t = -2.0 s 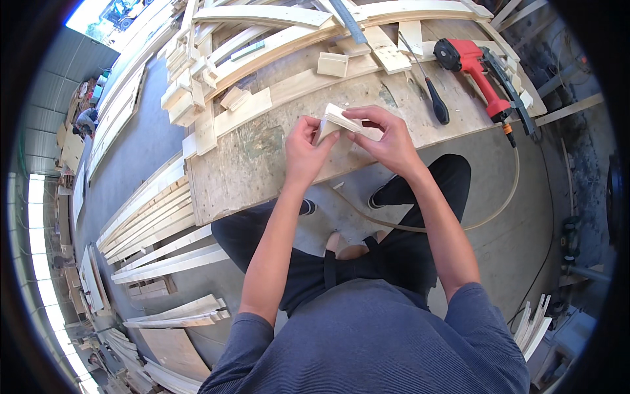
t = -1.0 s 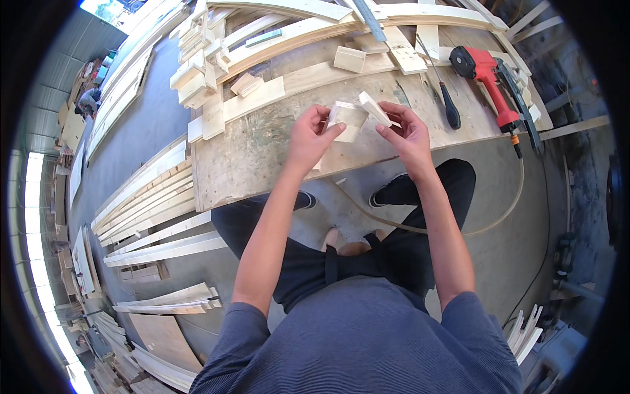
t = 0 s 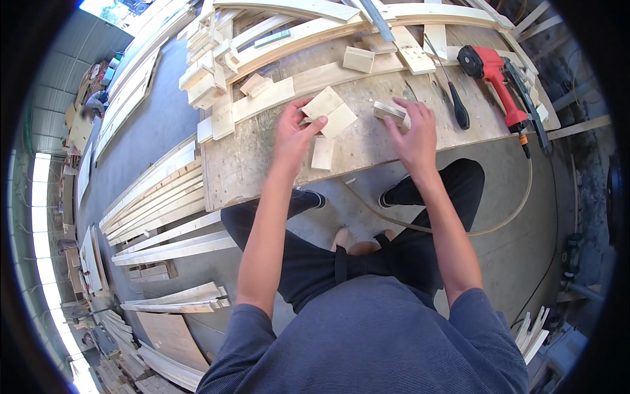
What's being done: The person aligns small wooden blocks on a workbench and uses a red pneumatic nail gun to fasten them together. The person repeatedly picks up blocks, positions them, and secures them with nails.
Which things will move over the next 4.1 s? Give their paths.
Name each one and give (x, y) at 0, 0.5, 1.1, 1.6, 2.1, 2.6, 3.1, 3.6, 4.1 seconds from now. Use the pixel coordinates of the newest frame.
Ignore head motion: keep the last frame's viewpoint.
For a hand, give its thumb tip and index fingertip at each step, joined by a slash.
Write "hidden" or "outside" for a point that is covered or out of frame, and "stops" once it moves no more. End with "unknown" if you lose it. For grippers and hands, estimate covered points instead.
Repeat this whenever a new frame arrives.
small pale wooden block: (321, 103) (331, 127) (327, 132) (323, 121) (324, 142) (293, 144) (277, 134) stops
small pale wooden block: (339, 120) (355, 130) (351, 132) (351, 125) (352, 140) (378, 125) (366, 131) (351, 147) (347, 142)
small pale wooden block: (390, 113) (362, 109) stops
left hand: (327, 118)/(315, 101) (335, 122)/(332, 120) (334, 132)/(325, 135) (334, 126)/(322, 126) (332, 143)/(326, 138) (301, 151)/(284, 140) (281, 133)/(269, 121) (327, 171)/(326, 133) (338, 163)/(335, 128)
right hand: (386, 114)/(396, 101) (352, 126)/(353, 131) (348, 131)/(357, 132) (345, 125)/(355, 127) (347, 135)/(357, 141) (386, 115)/(368, 116) (365, 138)/(367, 118) (352, 166)/(355, 129) (356, 160)/(344, 125)

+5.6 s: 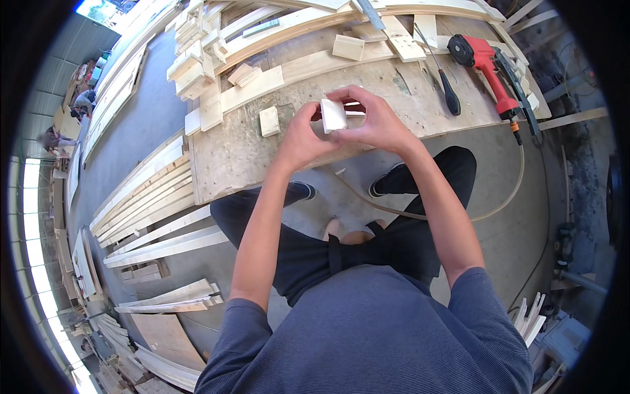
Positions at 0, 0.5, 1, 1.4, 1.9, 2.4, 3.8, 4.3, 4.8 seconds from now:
small pale wooden block: (269, 121) (269, 121) (291, 115) (324, 128) hidden hidden (309, 130) (311, 131) hidden
small pale wooden block: (352, 115) (339, 135) hidden hidden hidden hidden hidden hidden hidden
small pale wooden block: (333, 115) (329, 118) (340, 116) (335, 122) (326, 119) stops
left hand: (341, 141)/(329, 108) (337, 141)/(321, 96) (299, 135)/(291, 101) (336, 143)/(326, 107) (331, 140)/(321, 104) (322, 137)/(317, 94) (323, 133)/(317, 104) (328, 136)/(305, 117) (328, 138)/(316, 133)
right hand: (338, 135)/(331, 100) (343, 138)/(329, 107) (356, 136)/(350, 109) (353, 140)/(344, 110) (343, 136)/(334, 110) (333, 135)/(339, 105) (341, 128)/(335, 109) (344, 127)/(338, 102) (349, 126)/(343, 104)

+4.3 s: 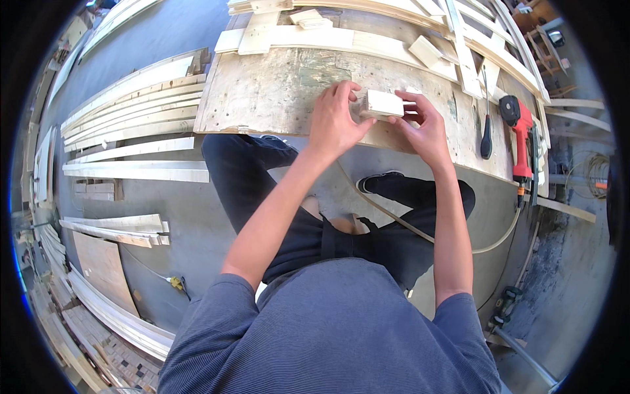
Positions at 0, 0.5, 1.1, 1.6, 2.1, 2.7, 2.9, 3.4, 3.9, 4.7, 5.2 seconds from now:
left hand: (369, 119)/(358, 90) (369, 121)/(360, 110) (366, 125)/(359, 112) (359, 113)/(360, 99) (359, 110)/(367, 97) (360, 110)/(363, 99) (361, 108)/(364, 96) (360, 108)/(371, 94) (360, 109)/(373, 93) (372, 122)/(364, 93) (372, 123)/(371, 89)

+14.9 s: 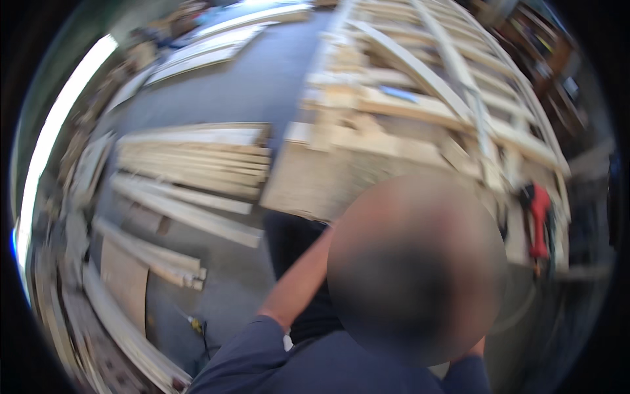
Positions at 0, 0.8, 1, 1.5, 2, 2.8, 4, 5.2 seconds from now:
left hand: (411, 216)/(417, 194) (397, 215)/(401, 198) (394, 214)/(399, 197) (392, 213)/(398, 197) (392, 213)/(396, 198) (383, 211)/(388, 195) (386, 213)/(392, 196) (396, 215)/(399, 199)
right hand: (425, 214)/(427, 199) (417, 220)/(422, 196) (413, 220)/(418, 199) (411, 219)/(417, 198) (412, 221)/(419, 194) (408, 221)/(421, 212) (413, 225)/(417, 203) (418, 225)/(422, 201)

